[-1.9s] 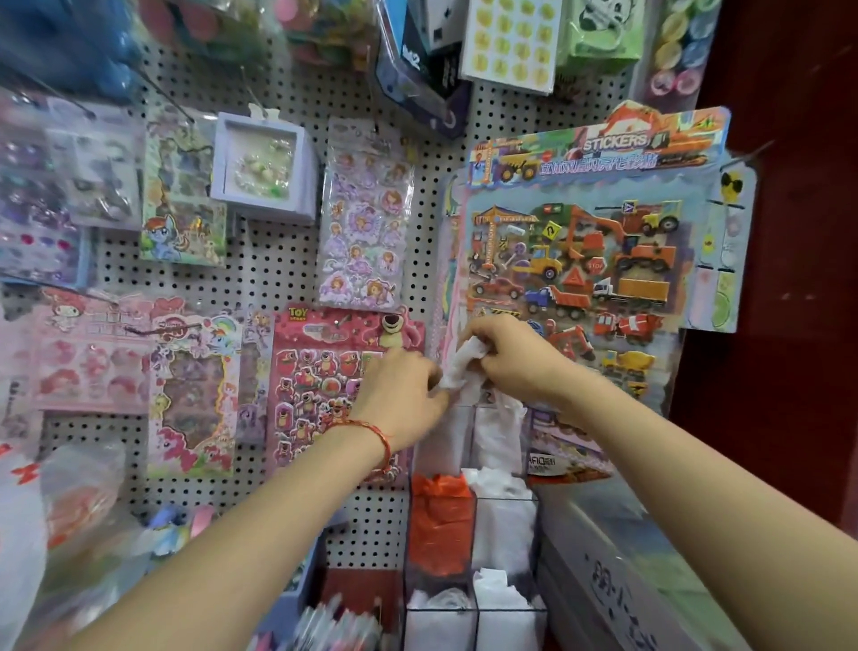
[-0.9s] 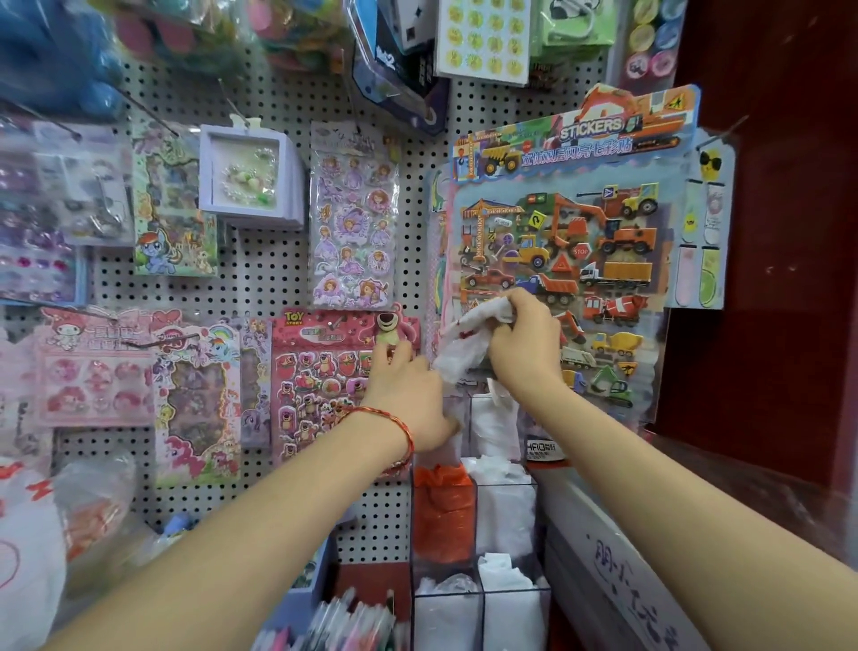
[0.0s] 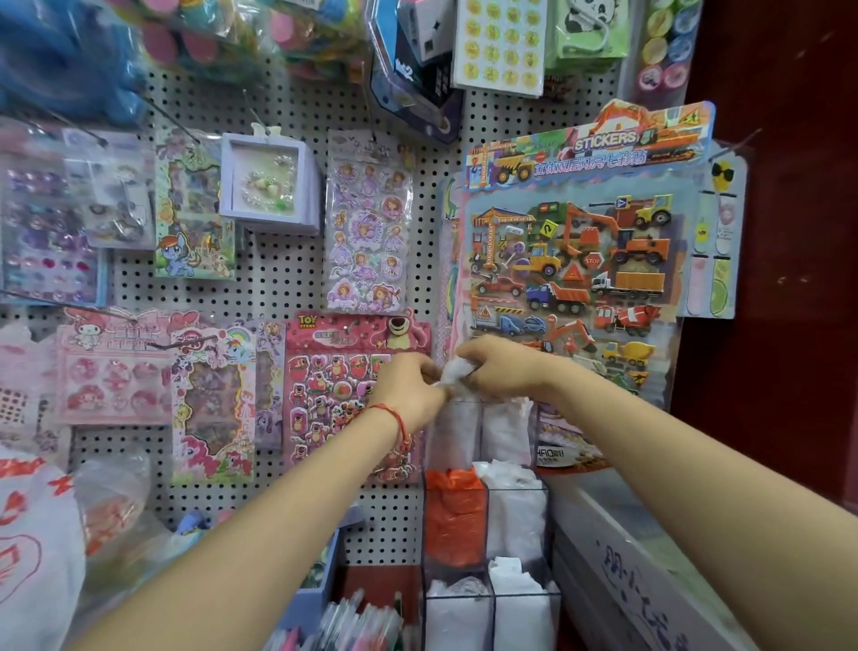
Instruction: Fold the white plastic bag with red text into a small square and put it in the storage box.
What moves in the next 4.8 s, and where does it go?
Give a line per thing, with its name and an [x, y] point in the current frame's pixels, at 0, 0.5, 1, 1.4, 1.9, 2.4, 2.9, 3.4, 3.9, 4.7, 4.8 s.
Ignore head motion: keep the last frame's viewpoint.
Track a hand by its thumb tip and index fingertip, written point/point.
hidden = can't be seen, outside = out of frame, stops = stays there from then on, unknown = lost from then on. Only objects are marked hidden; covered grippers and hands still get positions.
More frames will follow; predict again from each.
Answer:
folded translucent plastic bag: [457, 389] [450, 416] stops
white plastic bag with red text: [36, 544] [36, 544] [36, 544] [36, 544] outside outside outside outside outside hidden hidden
left hand: [453, 384]/[440, 374] [437, 383]/[436, 394] [258, 571]/[286, 570] outside outside outside outside outside outside unknown
right hand: [474, 376]/[472, 374] [465, 393]/[451, 390] [478, 441]/[449, 404] outside outside outside outside outside outside unknown

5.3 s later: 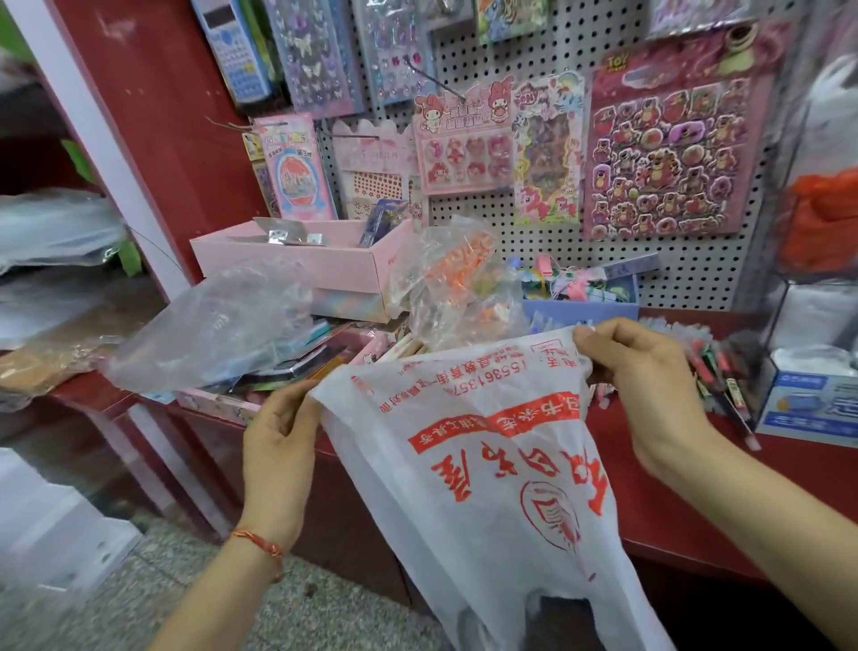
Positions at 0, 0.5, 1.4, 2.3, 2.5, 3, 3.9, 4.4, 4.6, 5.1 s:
white plastic bag with red text: [489, 477] [446, 463] [514, 538] [451, 492] [464, 489] [487, 509] [503, 491] [558, 494] [555, 484] [550, 483]
left hand: [319, 389]/[326, 383] [336, 365]/[352, 367] [475, 399]/[485, 405] [305, 366]/[321, 366] [327, 358]/[339, 389] [380, 360]/[379, 397] [360, 348]/[366, 389] [400, 382]/[407, 417] [401, 385]/[404, 418] [413, 451]/[433, 484]
right hand: [572, 331]/[587, 357] [542, 359]/[555, 398] [482, 386]/[485, 406] [578, 442]/[618, 453] [586, 432]/[628, 442] [424, 403]/[422, 381] [609, 368]/[615, 375] [516, 447]/[503, 390] [574, 502]/[542, 430] [588, 504]/[549, 428]

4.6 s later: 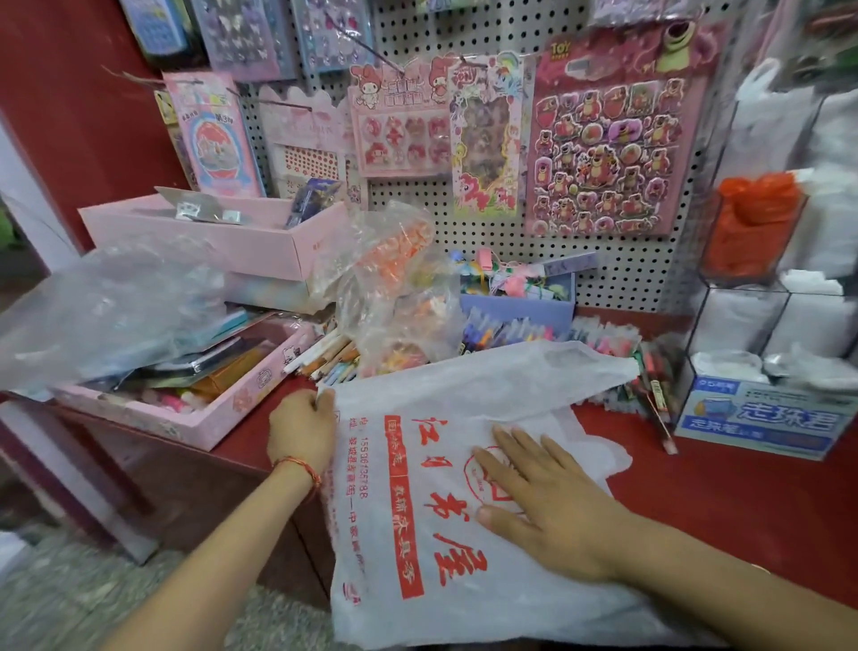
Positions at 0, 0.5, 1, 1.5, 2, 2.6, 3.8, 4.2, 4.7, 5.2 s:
white plastic bag with red text: [469, 497] [464, 492] [466, 495] [474, 494] [456, 469] [470, 447] [437, 557] [420, 594] [410, 625] [445, 568]
left hand: [321, 384]/[320, 422] [322, 461]/[343, 496] [330, 514]/[307, 571] [305, 523]/[308, 567] [347, 568]/[351, 487] [318, 453]/[344, 472] [325, 479]/[331, 502] [323, 505]/[324, 530] [267, 496]/[326, 501] [272, 414]/[238, 475]
right hand: [488, 517]/[466, 435] [498, 522]/[473, 433] [506, 511]/[490, 436] [550, 601]/[480, 554] [510, 507]/[501, 524] [594, 333]/[588, 291] [295, 485]/[307, 495] [302, 503]/[322, 502] [308, 494]/[326, 467] [447, 531]/[445, 492]

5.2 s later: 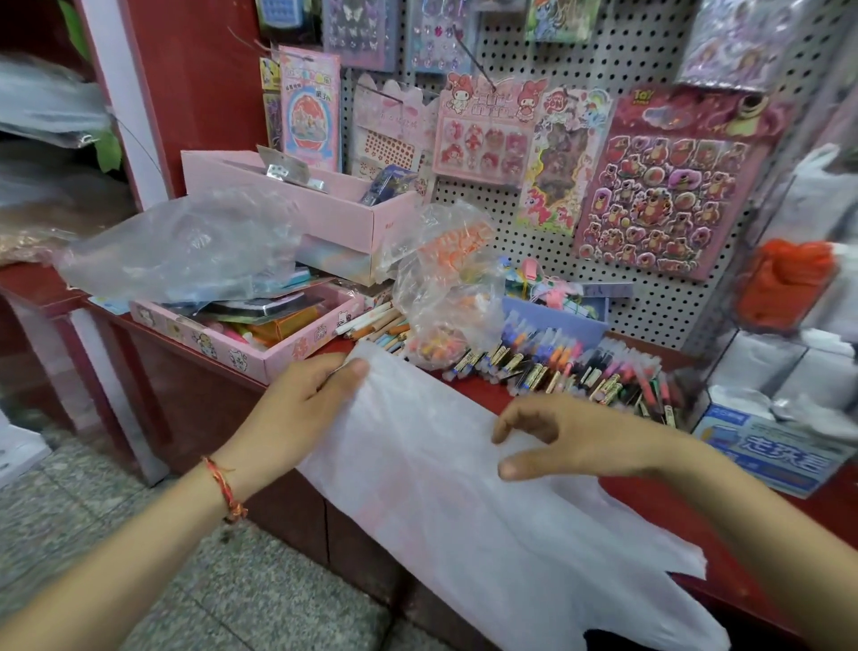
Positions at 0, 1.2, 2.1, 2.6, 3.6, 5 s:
white plastic bag with red text: [489, 503] [520, 462] [512, 459] [513, 448] [510, 430] [512, 428]
left hand: [363, 354]/[335, 395] [476, 415]/[469, 419] [412, 417]/[404, 375] [365, 457]/[424, 416] [372, 396]/[367, 389] [420, 432]/[413, 371]
right hand: [498, 473]/[489, 449] [535, 404]/[560, 411] [590, 471]/[571, 418] [521, 509]/[515, 471] [583, 412]/[600, 421] [492, 443]/[499, 393]

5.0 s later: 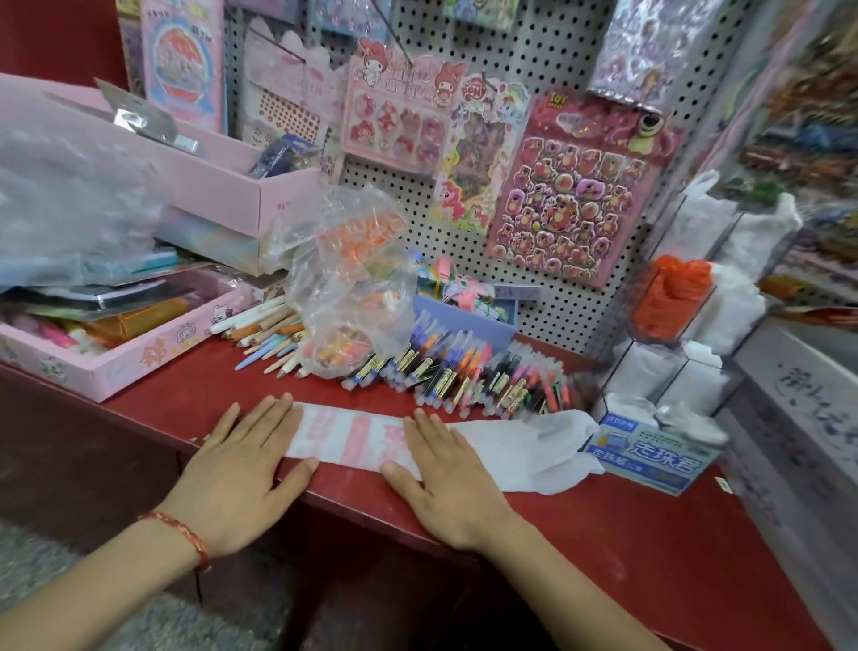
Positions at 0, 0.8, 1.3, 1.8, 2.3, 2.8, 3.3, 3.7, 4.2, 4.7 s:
white plastic bag with red text: [416, 447] [407, 468] [350, 459] [382, 479] [373, 436] [386, 438] [416, 437] [414, 429] [394, 451] [417, 421]
left hand: [304, 461]/[305, 381] [265, 493]/[279, 452] [349, 432]/[381, 428] [355, 487]/[341, 502] [352, 469]/[369, 481] [368, 483]/[389, 485] [422, 512]/[413, 483] [400, 493]/[419, 494] [414, 483]/[437, 509] [445, 453]/[470, 485]
right hand: [391, 469]/[405, 405] [391, 540]/[402, 432] [395, 471]/[361, 437] [471, 472]/[436, 451] [444, 524]/[395, 424] [373, 558]/[358, 536] [408, 472]/[444, 513] [436, 489]/[428, 446] [409, 545]/[370, 541] [428, 487]/[420, 480]

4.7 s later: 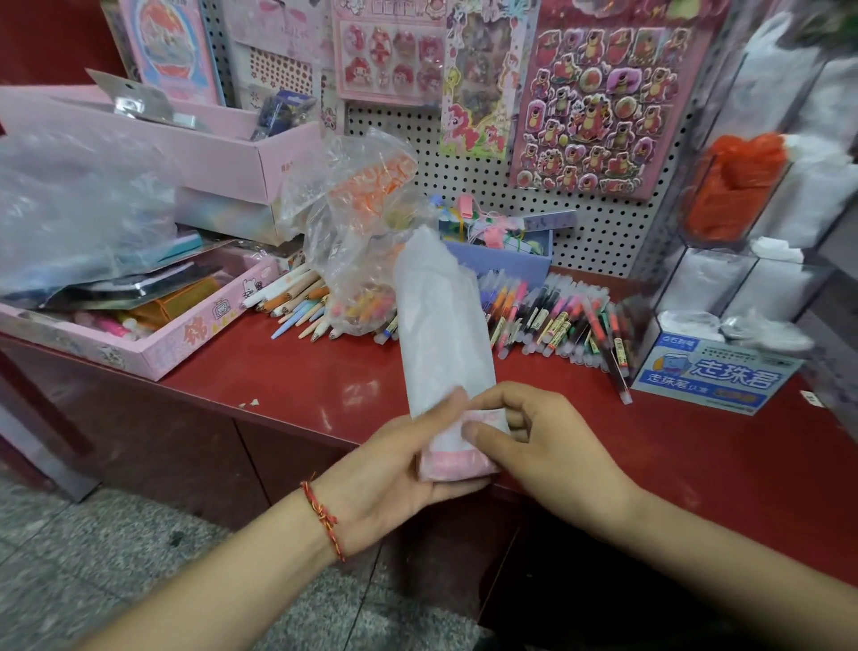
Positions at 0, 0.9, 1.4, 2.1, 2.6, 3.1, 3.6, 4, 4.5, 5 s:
white plastic bag with red text: [445, 362] [416, 383] [451, 384] [418, 398] [440, 411] [407, 421] [435, 430] [462, 446] [514, 442] [655, 380]
left hand: [475, 390]/[509, 420] [438, 401]/[485, 423] [464, 401]/[484, 415] [435, 398]/[468, 407] [447, 391]/[485, 407] [427, 419]/[461, 415] [429, 424]/[467, 391] [465, 432]/[475, 413] [478, 330]/[544, 413] [648, 360]/[629, 384]
right hand: [465, 426]/[456, 420] [455, 456]/[429, 448] [456, 426]/[463, 403] [451, 450]/[419, 443] [456, 432]/[456, 401] [450, 458]/[430, 423] [448, 444]/[454, 422] [464, 444]/[452, 424] [558, 403]/[534, 414] [691, 323]/[687, 290]

